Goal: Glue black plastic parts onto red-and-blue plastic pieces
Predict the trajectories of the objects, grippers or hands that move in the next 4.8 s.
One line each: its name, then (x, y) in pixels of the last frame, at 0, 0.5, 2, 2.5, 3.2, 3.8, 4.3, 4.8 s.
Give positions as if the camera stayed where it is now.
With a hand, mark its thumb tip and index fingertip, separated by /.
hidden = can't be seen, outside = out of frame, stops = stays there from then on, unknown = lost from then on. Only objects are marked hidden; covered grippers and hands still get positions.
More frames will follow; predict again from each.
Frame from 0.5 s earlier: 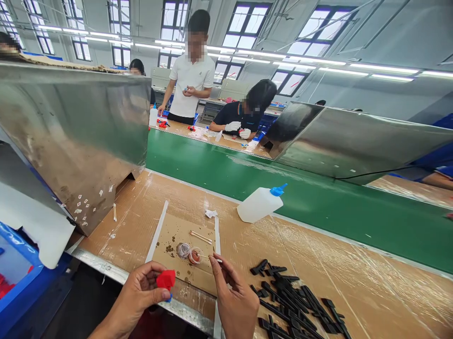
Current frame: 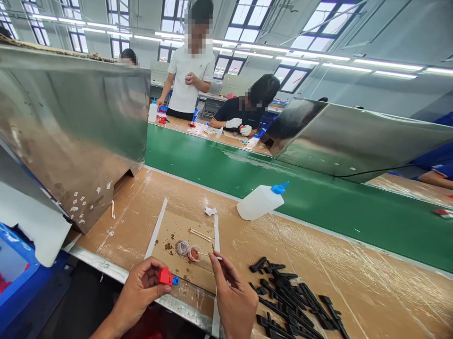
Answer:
red-and-blue plastic piece: (168, 278) (167, 278) (122, 233) stops
thin glue swab: (207, 254) (206, 255) (202, 259) (194, 252) (210, 266) (189, 283) (181, 287) (196, 278)
long black plastic part: hidden hidden (194, 305) (172, 298) (172, 300) (172, 301) stops
left hand: (172, 288)/(165, 276) (170, 285)/(165, 275) (197, 309)/(205, 315) (175, 283)/(180, 291) (175, 287)/(180, 296) (175, 288)/(179, 297) (175, 292)/(179, 303) (174, 292)/(178, 299)
right hand: (212, 260)/(213, 255) (207, 258)/(208, 250) (202, 322)/(199, 329) (200, 255)/(197, 251) (214, 271)/(214, 265) (194, 288)/(193, 283) (191, 297)/(180, 287) (203, 277)/(201, 270)

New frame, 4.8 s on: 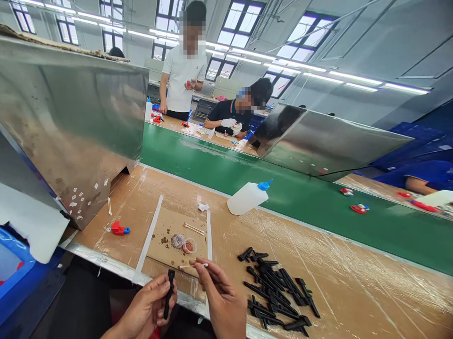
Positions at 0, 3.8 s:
red-and-blue plastic piece: (120, 229) (161, 284)
thin glue swab: (193, 266) (200, 246)
left hand: (172, 281)/(175, 287) (162, 283)/(164, 271)

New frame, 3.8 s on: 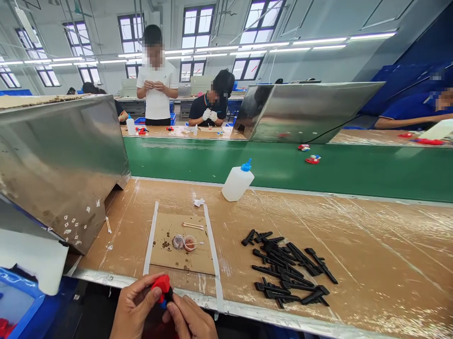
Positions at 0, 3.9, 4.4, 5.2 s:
red-and-blue plastic piece: (162, 288) (166, 322) (167, 319) (167, 305)
long black plastic part: (170, 297) (170, 338) (172, 337) (174, 327)
left hand: (161, 287)/(164, 275) outside/(169, 298) outside/(166, 293) (156, 319)/(166, 286)

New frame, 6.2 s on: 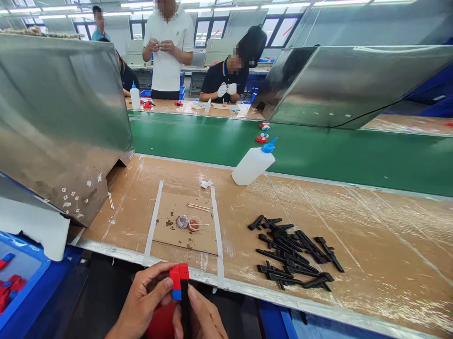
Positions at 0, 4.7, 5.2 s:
red-and-blue plastic piece: (178, 280) (165, 255) (168, 263)
long black plastic part: (185, 303) (241, 240) hidden
left hand: (172, 279)/(179, 265) (159, 261)/(166, 244) (167, 271)/(173, 256)
right hand: (188, 284)/(169, 305) (241, 248)/(235, 230) unknown

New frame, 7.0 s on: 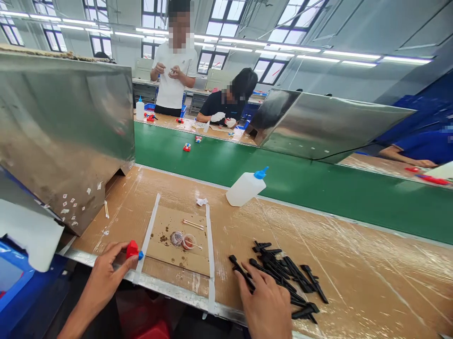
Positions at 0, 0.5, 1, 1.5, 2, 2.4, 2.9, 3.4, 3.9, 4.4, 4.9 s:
red-and-blue plastic piece: (134, 250) (122, 245) stops
thin glue swab: (195, 246) (195, 246) (195, 246) (193, 246) (195, 240) (195, 245) (183, 268) (180, 269) (176, 275) (200, 244) (194, 242)
long black plastic part: (241, 271) (246, 267) (176, 289) (171, 286) (169, 283) (168, 283) (168, 283) (168, 283) (167, 285) (165, 281) (158, 281)
left hand: (137, 256)/(136, 249) (123, 241)/(119, 229) (179, 288)/(183, 288) (171, 273)/(182, 281) (171, 274)/(176, 287) (170, 275)/(174, 288) (170, 275)/(173, 289) (169, 275)/(174, 290) (169, 279)/(174, 292) (166, 274)/(172, 287) (157, 275)/(168, 285)
right hand: (237, 271)/(240, 262) (241, 273)/(239, 263) (179, 298)/(178, 295) (199, 249)/(197, 244) (202, 242)/(202, 238) (207, 249)/(207, 245) (190, 276)/(189, 268) (186, 275)/(185, 268) (187, 285)/(180, 274) (207, 250)/(210, 244) (197, 198)/(200, 199)

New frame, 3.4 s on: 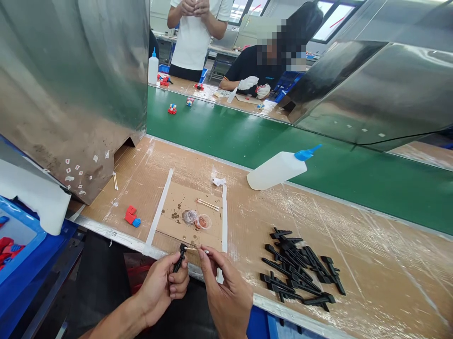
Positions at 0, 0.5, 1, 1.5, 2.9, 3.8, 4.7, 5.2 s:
thin glue swab: (195, 250) (190, 254) (218, 225) (211, 222) stops
long black plastic part: (179, 259) (178, 261) (176, 257) (170, 257) (184, 284) (179, 297) (179, 303) (166, 324)
crumpled white tissue: (219, 181) (219, 181) (219, 181) (216, 180) hidden (215, 280) (221, 280) (211, 305)
left hand: (181, 251)/(185, 266) (181, 255)/(186, 268) (178, 251)/(184, 263) (170, 252)/(181, 262) (189, 285)/(189, 306) (178, 291)/(182, 316) (152, 267)/(207, 298) (147, 259)/(204, 306)
right hand: (201, 255)/(201, 248) (201, 265)/(195, 254) (227, 232)/(229, 226) (217, 176)/(219, 177) (199, 284)/(191, 290) (213, 290)/(206, 273) (222, 285)/(216, 274) (209, 310)/(208, 292)

